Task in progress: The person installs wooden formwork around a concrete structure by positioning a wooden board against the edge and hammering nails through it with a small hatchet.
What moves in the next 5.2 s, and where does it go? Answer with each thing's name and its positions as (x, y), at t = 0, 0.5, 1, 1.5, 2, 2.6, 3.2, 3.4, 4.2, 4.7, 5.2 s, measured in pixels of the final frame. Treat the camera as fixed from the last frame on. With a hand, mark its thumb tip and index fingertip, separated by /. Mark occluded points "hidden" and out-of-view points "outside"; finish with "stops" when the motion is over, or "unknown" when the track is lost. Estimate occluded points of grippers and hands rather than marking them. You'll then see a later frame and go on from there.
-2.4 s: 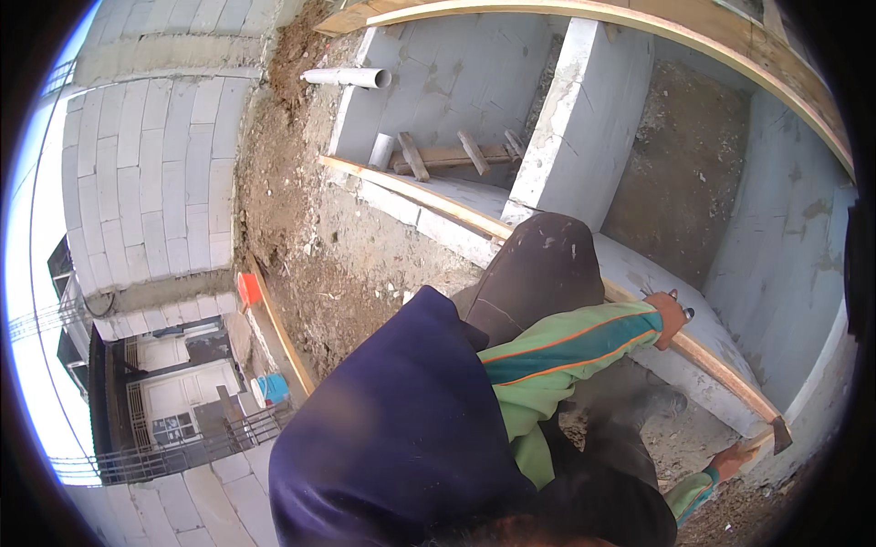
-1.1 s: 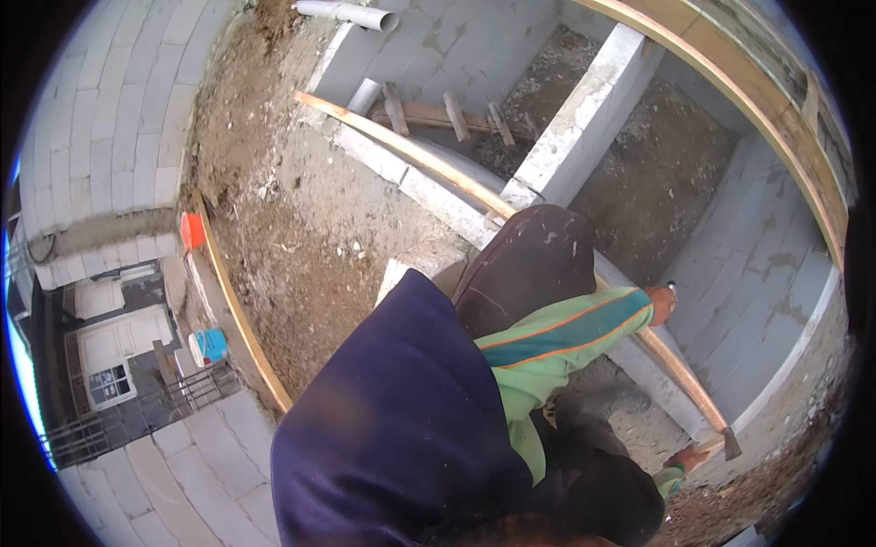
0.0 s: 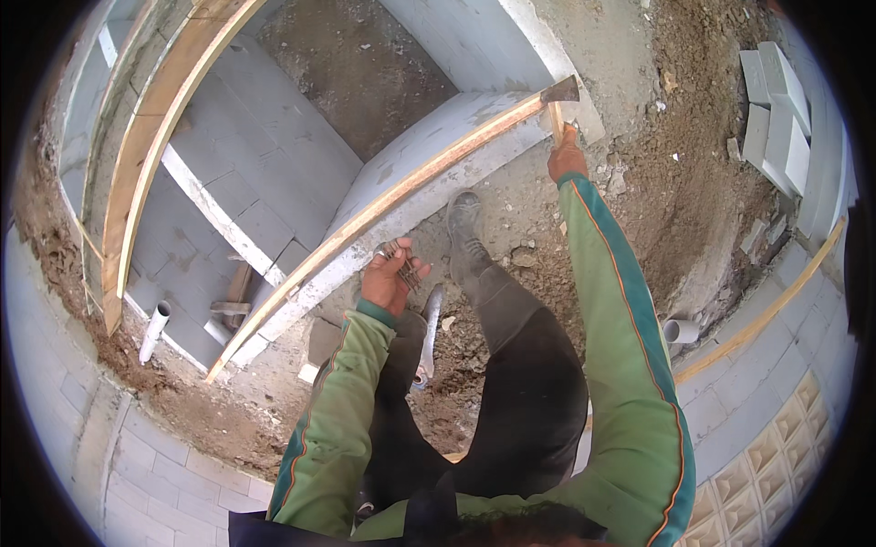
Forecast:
small hatchet with wooden handle: (558, 107) (536, 114) (543, 111) (574, 114) (580, 104) (586, 103) (596, 96) (591, 103) (584, 90) (612, 99) (604, 100)
long narrow wooden board: (353, 228) (353, 228) (353, 228) (353, 228) (353, 228) (353, 228) (353, 228) (353, 228) (349, 256) (427, 165) (435, 162)
bunch of metal nails: (407, 269) (428, 233) (510, 66) (526, 66) (539, 71) (558, 89) hidden hidden hidden hidden hidden
left hand: (399, 249)/(406, 241) (433, 216)/(435, 213) (514, 59)/(508, 61) (531, 59)/(528, 61) (550, 71)/(543, 65) (565, 90)/(566, 84) (563, 97)/(561, 91) (562, 96)/(562, 88) (524, 109)/(515, 82) (509, 124)/(502, 110) (512, 122)/(508, 109)
right hand: (558, 149)/(567, 128) (550, 156)/(552, 134) (562, 152)/(561, 133) (574, 143)/(576, 128) (583, 138)/(592, 125) (591, 135)/(597, 124) (614, 134)/(618, 109) (614, 135)/(618, 111) (599, 124)/(602, 109) (616, 128)/(622, 112) (619, 126)/(620, 106)

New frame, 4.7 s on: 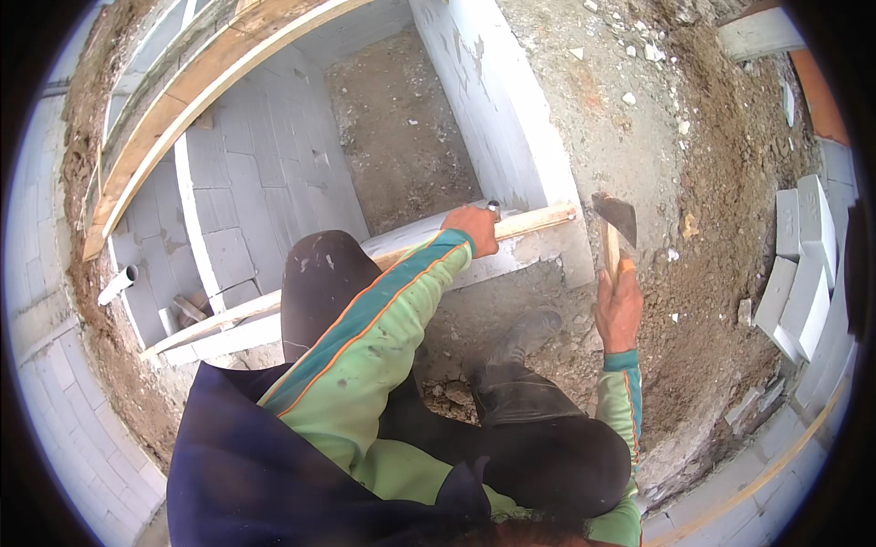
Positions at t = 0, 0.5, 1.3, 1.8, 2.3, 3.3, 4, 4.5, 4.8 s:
small hatchet with wooden handle: (610, 238) (600, 237) (620, 274) (609, 241) (612, 250) (662, 329) (641, 280) (669, 449) (670, 448)
long narrow wooden board: (383, 261) (393, 262) (225, 311) stops
left hand: (487, 243)/(487, 225) (491, 242)/(494, 227) (491, 239)/(495, 227) (490, 241)/(494, 229) (488, 233)/(492, 223) (485, 239)/(488, 227) (498, 249)/(481, 227) (292, 514)/(306, 513) outside
right hand: (606, 275)/(619, 256) (610, 273)/(617, 248) (615, 280)/(630, 263) (613, 282)/(625, 265) (605, 280)/(618, 262) (607, 286)/(620, 265) (630, 311)/(629, 310) (665, 471)/(659, 479) (674, 463)/(672, 469)

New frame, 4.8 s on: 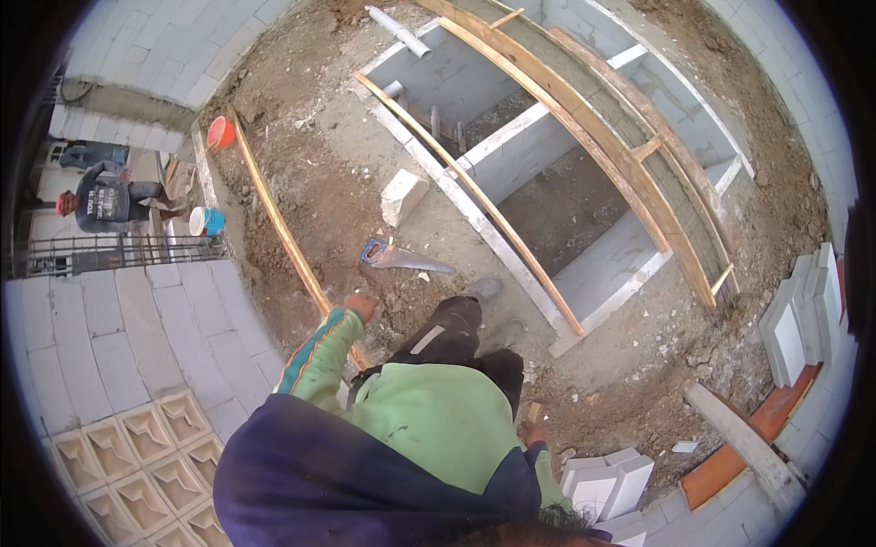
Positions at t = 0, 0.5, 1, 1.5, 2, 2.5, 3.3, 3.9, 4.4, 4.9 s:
small hatchet with wooden handle: (535, 412) (595, 326) (521, 217) (457, 161) (386, 110) (378, 92) (287, 109) (286, 65) (289, 67) (350, 120)
bunch of metal nails: hidden hidden hidden (276, 254) hidden hidden hidden (310, 4) outside (355, 42)
left hand: (375, 302)/(368, 308) (399, 386)/(397, 384) (395, 352)/(394, 357) (271, 244)/(275, 245) (264, 220)/(265, 224) (242, 155)/(237, 160) (262, 40)/(261, 40) (306, 7)/(309, 8) outside (354, 67)/(363, 67)
right hand: (530, 419)/(525, 423) (592, 340)/(592, 346) (523, 232)/(527, 237) (457, 170)/(465, 178) (381, 121)/(388, 125) (367, 101)/(371, 108) (273, 111)/(276, 119) (278, 58)/(278, 66) (285, 59)/(284, 64) (343, 110)/(344, 117)

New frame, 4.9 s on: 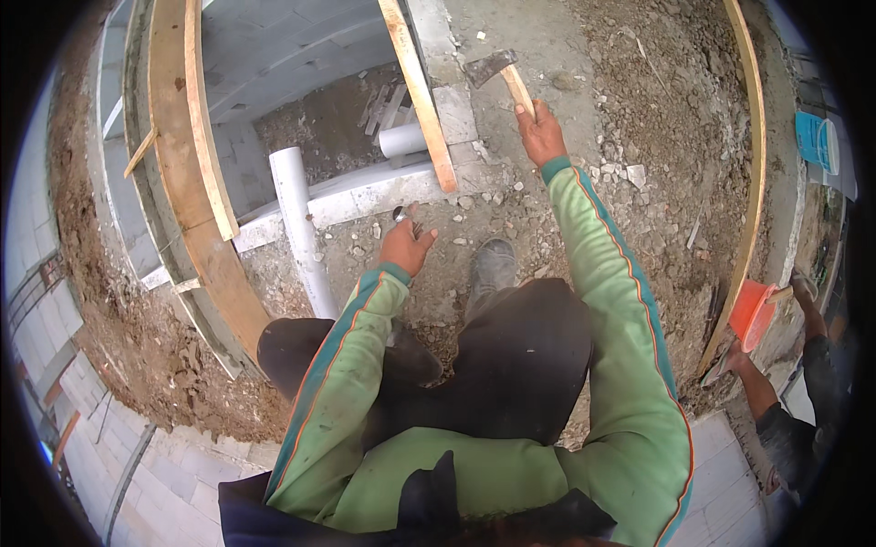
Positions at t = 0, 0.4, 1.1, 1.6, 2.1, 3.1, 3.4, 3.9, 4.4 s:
small hatchet with wooden handle: (509, 78) (505, 57) (508, 44) (476, 144) (460, 33) (468, 73) (496, 150) (559, 187) (546, 185)
long narrow wooden board: (404, 48) (404, 48) (404, 48) (404, 48) (404, 48) (404, 48) (400, 53) (413, 62) (394, 92)
bunch of metal nails: (383, 295) (433, 197) (424, 186) (427, 186) (424, 186) (422, 183) (420, 176) (425, 174) (401, 173)
left hand: (434, 235)/(417, 228) (446, 200)/(432, 185) (435, 201)/(430, 181) (436, 197)/(435, 178) (436, 198)/(434, 176) (428, 196)/(431, 178) (434, 181)/(430, 169) (441, 175)/(430, 165) (408, 168)/(410, 165)
right hand: (517, 114)/(524, 111) (509, 97)/(511, 101) (509, 83)/(510, 91) (501, 137)/(515, 130) (482, 68)/(495, 69) (488, 102)/(504, 112) (525, 159)/(540, 159) (568, 214)/(563, 220) (557, 205)/(555, 206)

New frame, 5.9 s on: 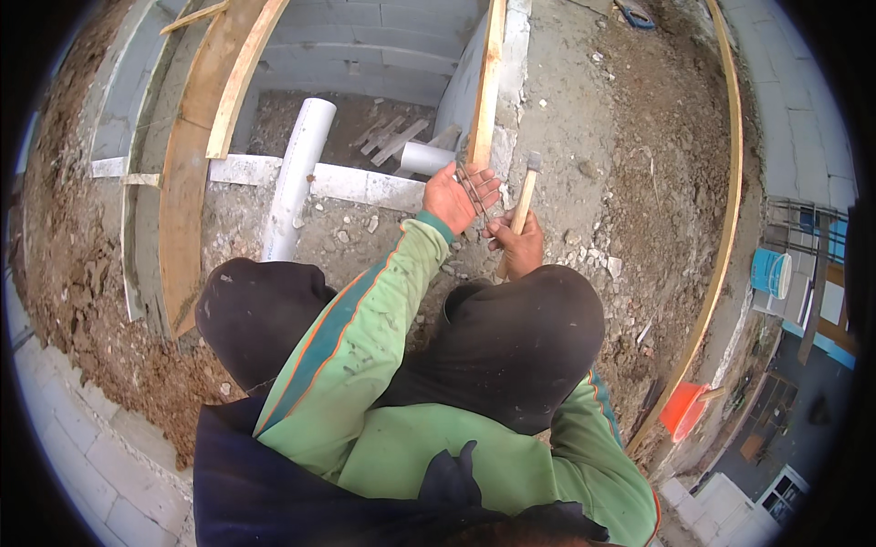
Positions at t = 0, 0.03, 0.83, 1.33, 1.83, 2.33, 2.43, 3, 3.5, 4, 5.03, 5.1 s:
small hatchet with wooden handle: (526, 193) (527, 193) (534, 204) (517, 201) (519, 203) (562, 196) (598, 197) (633, 184) (662, 206) (537, 202) (642, 141) (682, 154)
left hand: (453, 165)/(479, 167) (451, 165)/(474, 167) (473, 187)/(459, 188) (474, 206)/(462, 207) (476, 208)/(463, 212) (467, 175)/(451, 159) (479, 173)/(452, 157) (485, 178)/(459, 161) (486, 181)/(463, 163) (489, 181)/(466, 162) (484, 180)/(463, 169) (483, 181)/(461, 169)
right hand: (496, 223)/(508, 216) (496, 224)/(508, 217) (519, 238)/(524, 230) (531, 251)/(538, 222) (530, 249)/(534, 215) (561, 238)/(570, 209) (572, 239)/(583, 207) (570, 216)/(575, 201) (566, 224)/(567, 205) (552, 222)/(555, 201) (569, 202)/(575, 182) (588, 201)/(596, 179)

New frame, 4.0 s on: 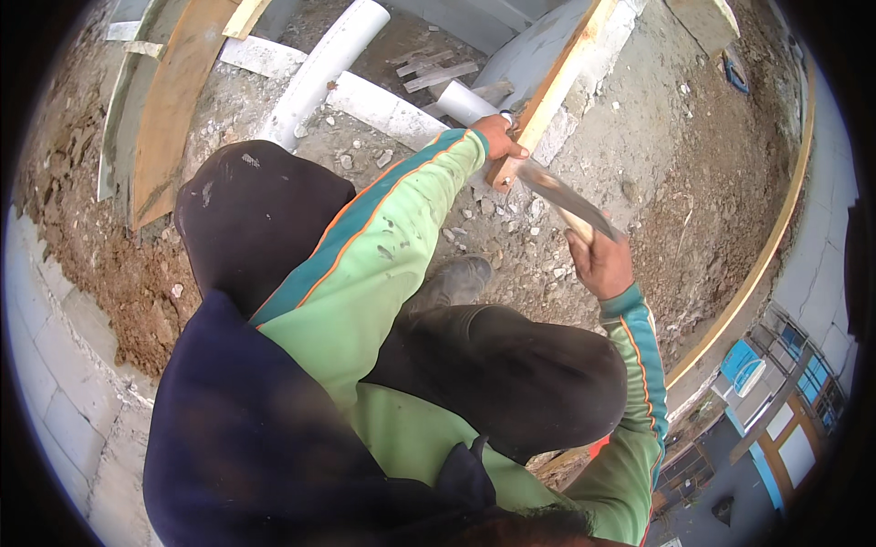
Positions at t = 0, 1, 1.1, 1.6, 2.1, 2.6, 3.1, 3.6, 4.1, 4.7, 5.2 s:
small hatchet with wooden handle: (572, 211) (713, 208) (754, 255) (715, 340) (530, 204) (550, 182) (642, 197) (727, 319) (524, 211) (606, 254) (557, 203)
right hand: (579, 239)/(591, 217) (609, 228)/(624, 210) (638, 246)/(654, 225) (593, 253)/(602, 231) (573, 232)/(580, 219) (572, 227)/(584, 214) (591, 230)/(604, 218) (596, 243)/(608, 226) (550, 237)/(557, 228) (548, 246)/(557, 237) (551, 249)/(555, 244)

